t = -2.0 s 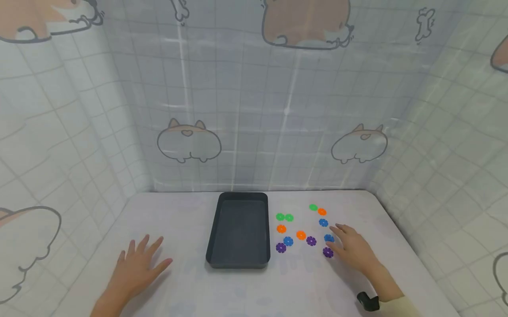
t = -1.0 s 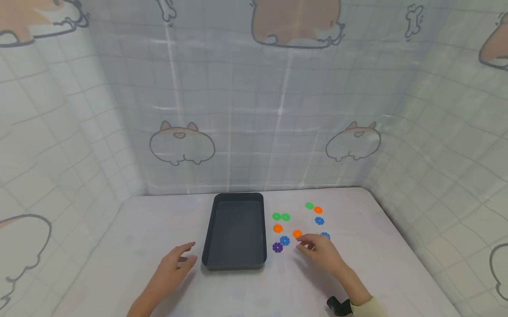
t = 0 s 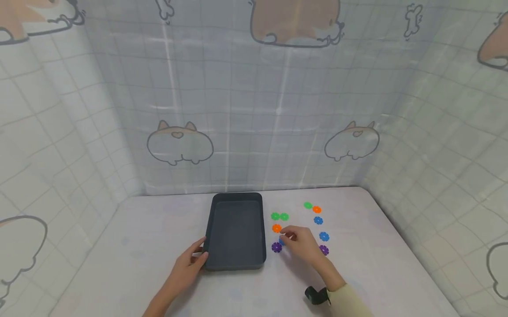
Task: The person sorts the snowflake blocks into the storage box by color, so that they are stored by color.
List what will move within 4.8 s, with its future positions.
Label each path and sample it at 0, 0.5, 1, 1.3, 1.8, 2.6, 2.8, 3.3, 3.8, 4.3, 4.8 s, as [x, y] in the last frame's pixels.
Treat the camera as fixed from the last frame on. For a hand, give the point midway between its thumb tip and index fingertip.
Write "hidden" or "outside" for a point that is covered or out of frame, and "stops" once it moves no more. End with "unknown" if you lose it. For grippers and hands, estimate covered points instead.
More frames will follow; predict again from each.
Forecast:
green snowflake block: [275, 216] [275, 216] [275, 216] [275, 216] [275, 216] [274, 215] [273, 216] [261, 203] [241, 201] [227, 207] [222, 209]
left hand: [198, 247] [200, 243] [200, 237] stops
right hand: [274, 237] [273, 225] [272, 219] [272, 216] [270, 217] [270, 218] [269, 215] [255, 200] [236, 198] [222, 205] [216, 209]

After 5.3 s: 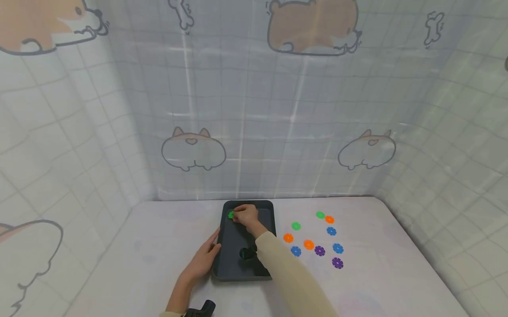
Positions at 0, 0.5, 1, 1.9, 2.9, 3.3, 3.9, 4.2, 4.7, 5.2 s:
right hand: [226, 213] [225, 214] [224, 216] [224, 216] [229, 210] [255, 204] [287, 214] [292, 221] [295, 228] [292, 229]

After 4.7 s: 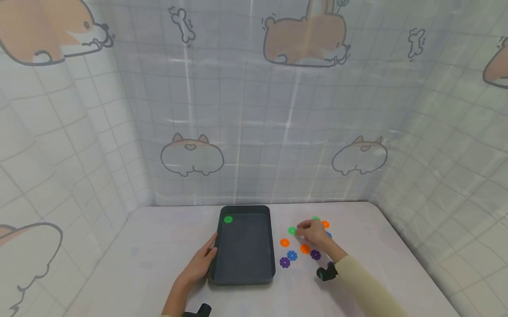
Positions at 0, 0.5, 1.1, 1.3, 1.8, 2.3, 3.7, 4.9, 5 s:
green snowflake block: [292, 231] [292, 231] [293, 231] [293, 230] [287, 229] [280, 224] [247, 220] [240, 218] [240, 218]
right hand: [291, 231] [288, 232] [288, 233] [289, 233] [283, 226] [274, 221] [241, 219] [234, 217] [234, 218]

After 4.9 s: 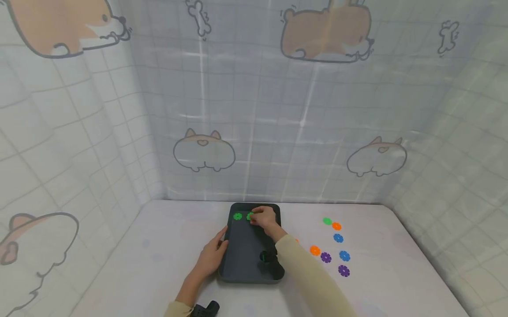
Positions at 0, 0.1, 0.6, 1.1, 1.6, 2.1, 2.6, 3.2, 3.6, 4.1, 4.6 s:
right hand: [244, 215] [244, 215] [242, 217] [241, 219] [240, 219] [239, 219] [239, 219] [242, 212] [258, 200] [290, 202] [313, 211]

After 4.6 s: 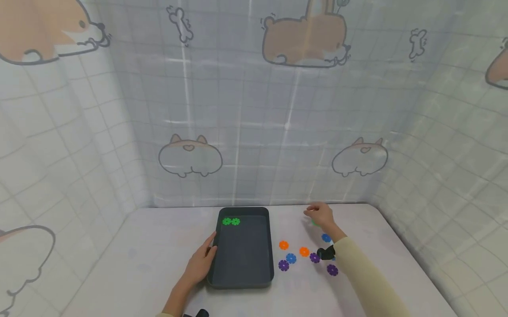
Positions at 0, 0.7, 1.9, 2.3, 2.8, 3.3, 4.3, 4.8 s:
green snowflake block: [314, 222] [315, 221] [306, 223] [296, 223] [283, 219] [273, 219] [254, 216] [250, 217]
right hand: [300, 213] [312, 223] [303, 222] [293, 220] [278, 216] [267, 216] [248, 214] [245, 214]

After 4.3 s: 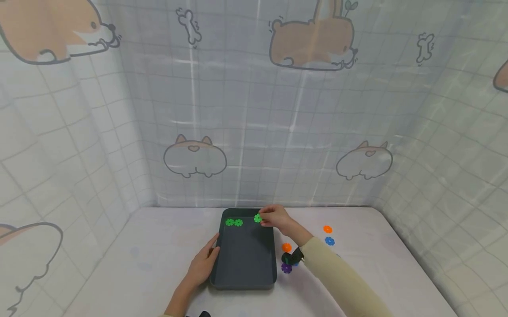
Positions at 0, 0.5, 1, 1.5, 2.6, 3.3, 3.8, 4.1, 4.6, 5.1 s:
green snowflake block: [258, 218] [254, 219] [250, 220] [248, 220] [249, 224] stops
right hand: [252, 216] [249, 216] [244, 218] [242, 218] [243, 222] [243, 223] [243, 224] [242, 225] [240, 225] [239, 228]

